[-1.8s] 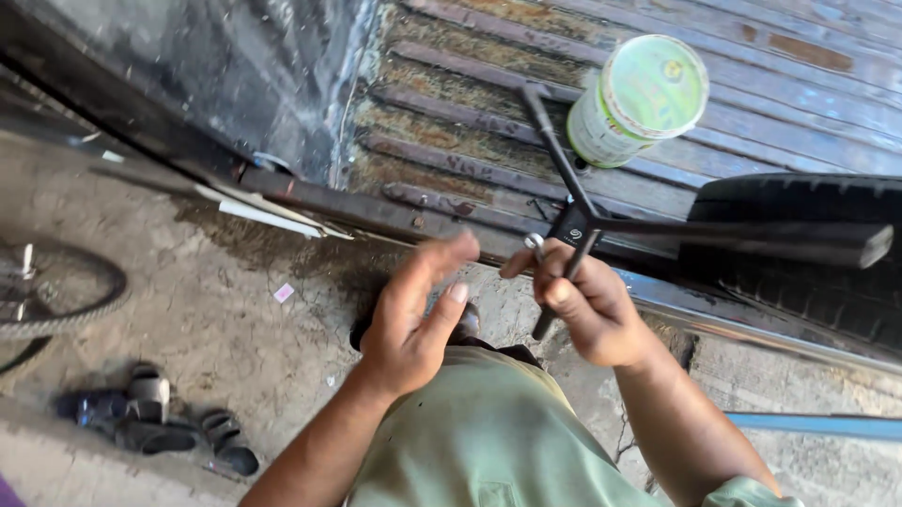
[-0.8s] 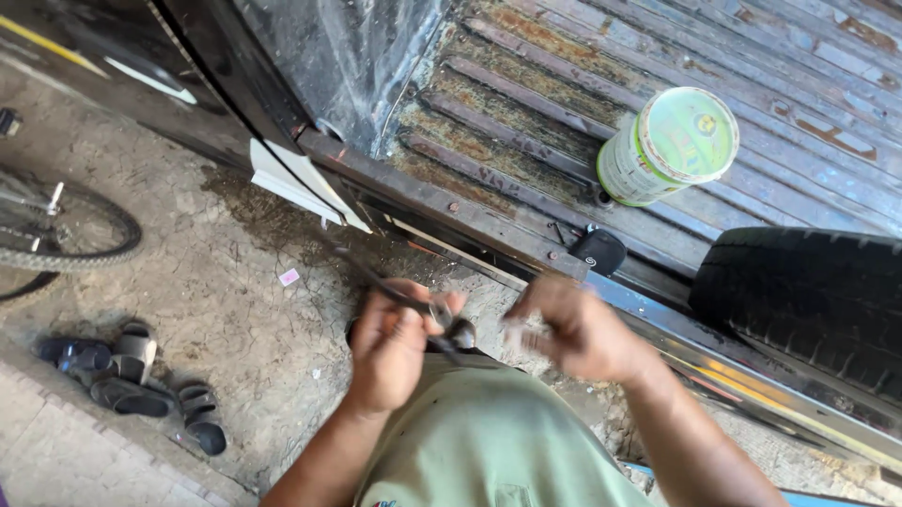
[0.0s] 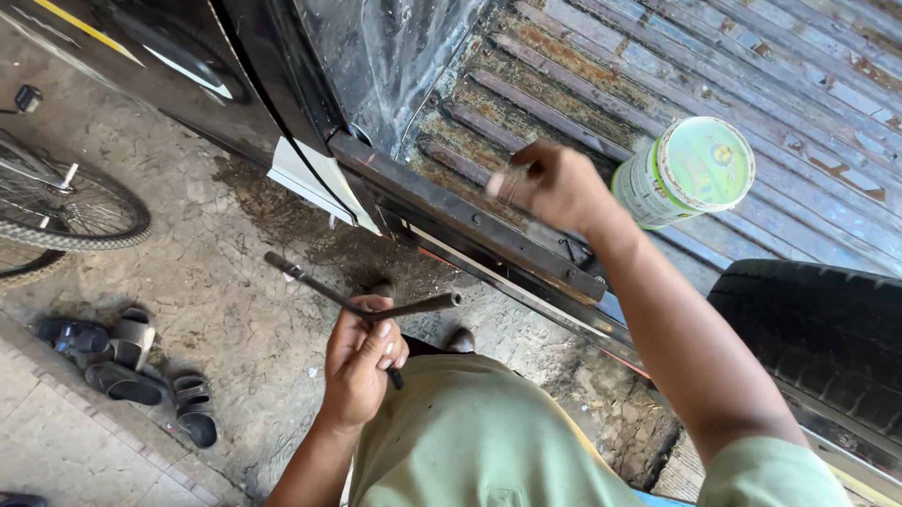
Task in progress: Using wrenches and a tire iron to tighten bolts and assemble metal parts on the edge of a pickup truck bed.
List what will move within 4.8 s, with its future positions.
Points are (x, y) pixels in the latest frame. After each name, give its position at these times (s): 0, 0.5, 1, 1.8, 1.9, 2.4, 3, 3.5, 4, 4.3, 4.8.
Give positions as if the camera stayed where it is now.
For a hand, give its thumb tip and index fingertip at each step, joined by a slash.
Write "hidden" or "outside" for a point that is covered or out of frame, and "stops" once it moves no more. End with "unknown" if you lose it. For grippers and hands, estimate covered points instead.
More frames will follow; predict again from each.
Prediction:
black Y-shaped socket wrench: (369, 314) (415, 291) (441, 316) (559, 253) (554, 214) (564, 179) (579, 157) (532, 185) (528, 190) (526, 190) (523, 184)
silver combination wrench: (513, 180) (552, 158) (629, 304) (589, 273) (610, 232) (612, 199) (616, 178) (546, 186) (542, 192) (535, 194) (565, 155)
left hand: (383, 321)/(387, 303) (421, 298)/(433, 282) (453, 318)/(453, 316) (558, 278)/(563, 222) (550, 262)/(551, 205) (438, 239)/(451, 239) (443, 222)/(470, 218) (441, 228)/(470, 220) (439, 225)/(473, 217) (461, 272)/(471, 271) (514, 279)/(535, 290)
right hand: (490, 192)/(515, 162) (513, 209)/(533, 178) (632, 294)/(622, 276) (563, 285)/(574, 263) (578, 251)/(593, 239) (581, 213)/(587, 200) (584, 192)/(590, 188) (539, 201)/(546, 201) (538, 203)/(545, 200) (537, 203)/(545, 202) (569, 172)/(569, 179)

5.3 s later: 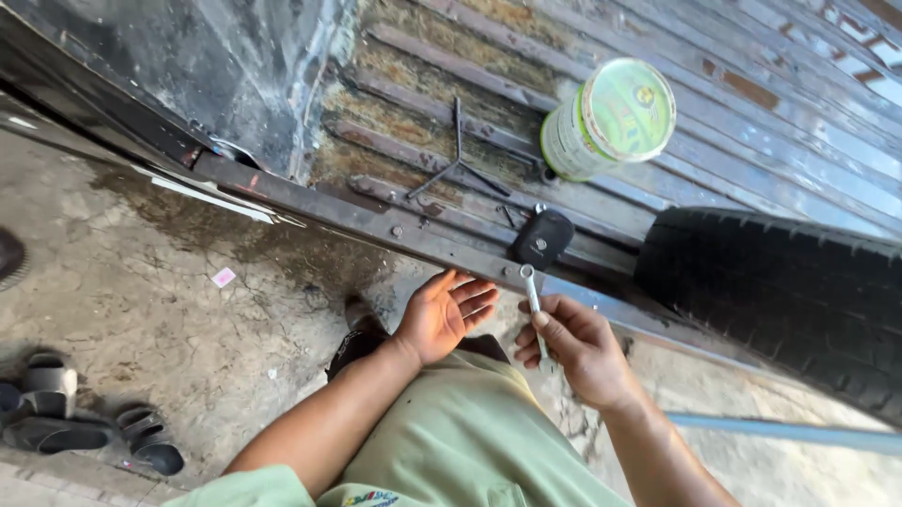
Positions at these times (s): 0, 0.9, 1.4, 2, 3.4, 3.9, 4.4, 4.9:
silver combination wrench: (536, 315) (541, 271) (541, 262) (535, 250) (515, 241) (507, 244) (506, 246) (543, 265)
left hand: (452, 269)/(474, 275) (453, 260)/(482, 254) (468, 261)/(498, 263) (482, 237)/(536, 244) (486, 231)/(528, 243) stops
right hand: (542, 313)/(525, 309) (553, 279)/(547, 272) (552, 262)/(549, 257) (540, 250)/(540, 240) (488, 196)/(504, 197) (464, 208)/(488, 201) (464, 216)/(487, 204) (531, 229)/(554, 236)

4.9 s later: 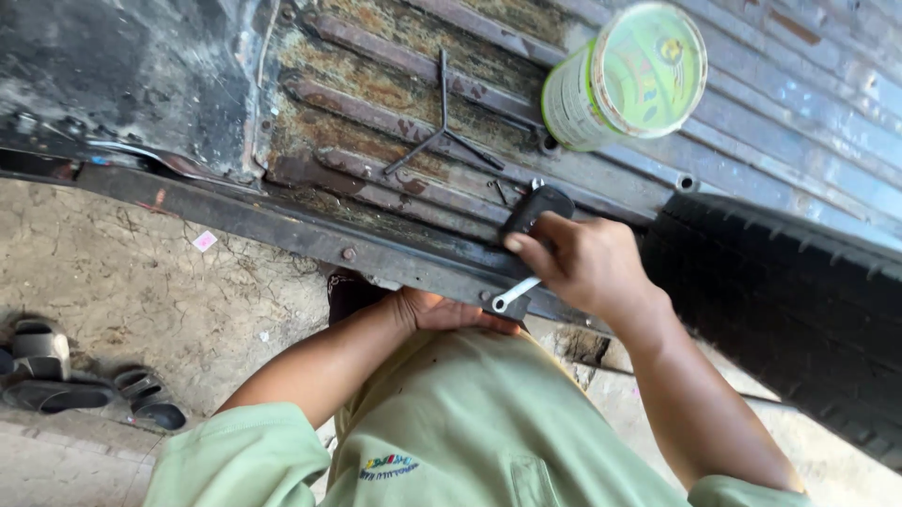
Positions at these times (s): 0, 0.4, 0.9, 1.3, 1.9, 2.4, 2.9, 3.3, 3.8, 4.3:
silver combination wrench: (527, 286) (545, 310) (475, 337) (453, 335) (455, 332) (514, 321) (478, 231) (497, 278) (503, 371) (434, 319)
left hand: (461, 231)/(517, 253) (461, 241)/(508, 263) (468, 259)/(502, 274) (471, 252)/(512, 279) (467, 246)/(507, 266) (464, 258)/(498, 265) (458, 232)/(511, 258) (459, 237)/(502, 254) (468, 248)/(509, 270) (466, 235)/(511, 264)
right hand: (514, 243)/(542, 250) (561, 330)/(556, 334) (474, 353)/(454, 333) (452, 342)/(429, 334) (451, 339)/(427, 333) (527, 327)/(517, 337) (462, 200)/(463, 166) (504, 257)/(505, 242) (501, 389)/(497, 367) (429, 321)/(413, 318)

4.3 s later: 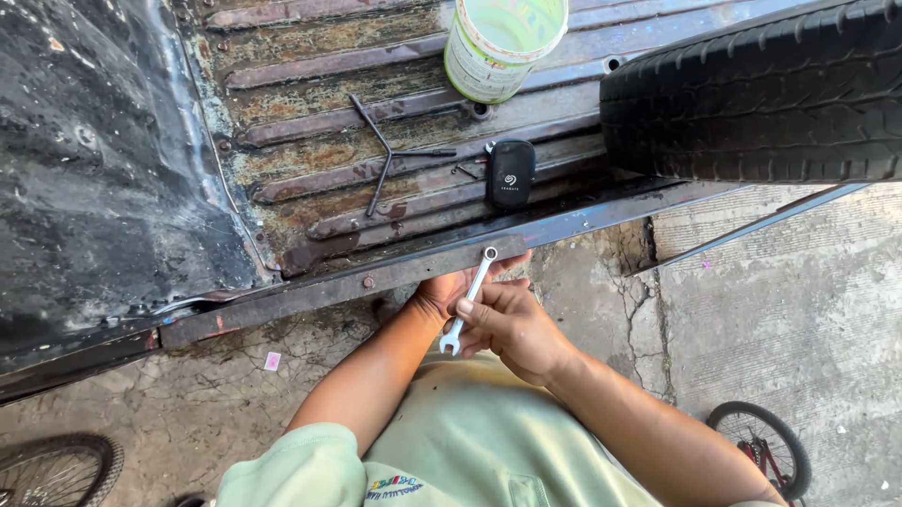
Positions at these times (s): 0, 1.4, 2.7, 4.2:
silver combination wrench: (469, 300) (494, 208) (486, 244) (469, 236)
right hand: (466, 303)/(454, 309) (489, 199)/(479, 170) (482, 258)/(505, 255) (472, 250)/(493, 243)

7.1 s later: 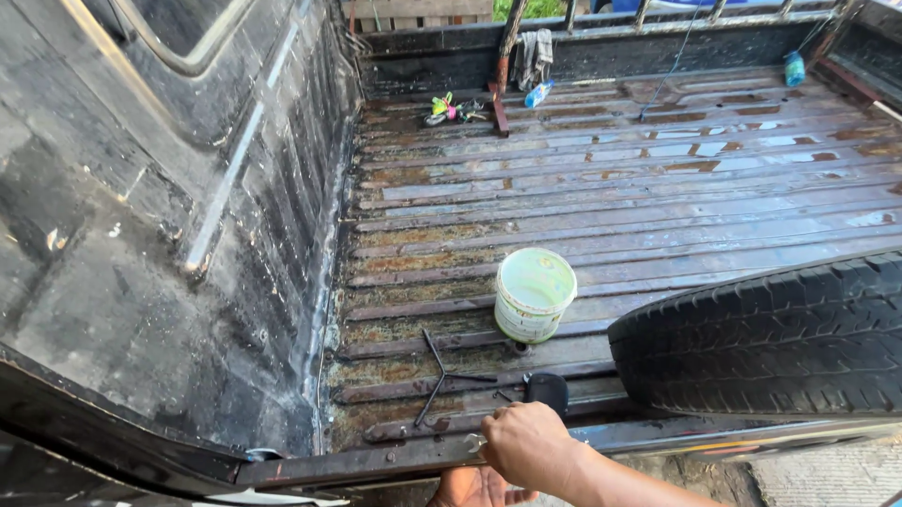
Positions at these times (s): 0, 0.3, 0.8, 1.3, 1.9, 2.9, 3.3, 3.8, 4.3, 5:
right hand: (490, 455)/(501, 440) (488, 453)/(495, 442) (480, 456)/(494, 444) (484, 458)/(490, 442) (489, 458)/(494, 446) (488, 464)/(493, 445) (483, 463)/(494, 449) (481, 459)/(493, 447) (509, 484)/(495, 445) (497, 455)/(498, 439)

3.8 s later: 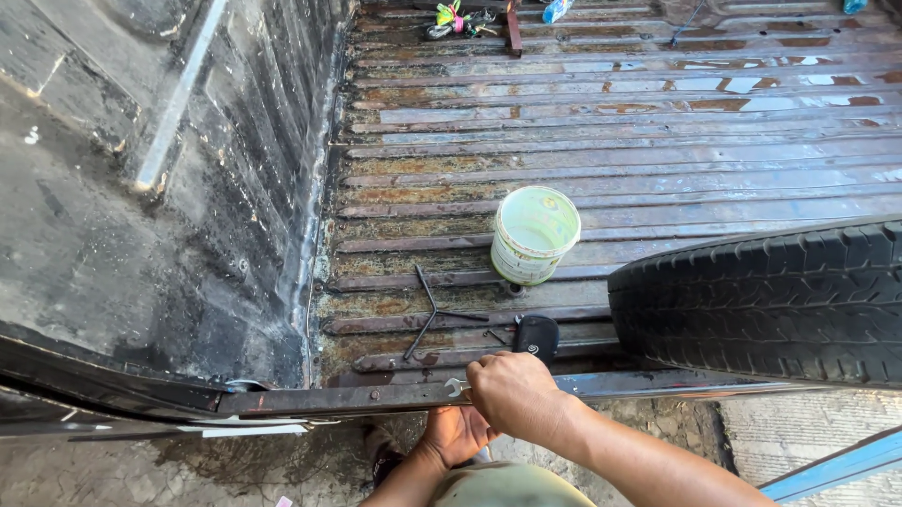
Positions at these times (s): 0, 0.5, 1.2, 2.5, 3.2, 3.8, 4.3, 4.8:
silver combination wrench: (459, 387) (461, 391) (478, 372) (463, 357) (486, 433) (474, 352) (454, 431) (512, 381)
left hand: (458, 383)/(487, 382) (462, 375)/(504, 379) (465, 378)/(503, 381) (464, 372)/(504, 370) (463, 377)/(507, 386) (460, 371)/(507, 372) (458, 399)/(481, 405) (461, 372)/(510, 376)
right hand: (473, 397)/(485, 387) (499, 423)/(488, 385) (490, 396)/(491, 380) (455, 345)/(459, 344) (511, 471)/(490, 459) (476, 337)/(463, 320) (451, 467)/(440, 452) (535, 364)/(532, 363)

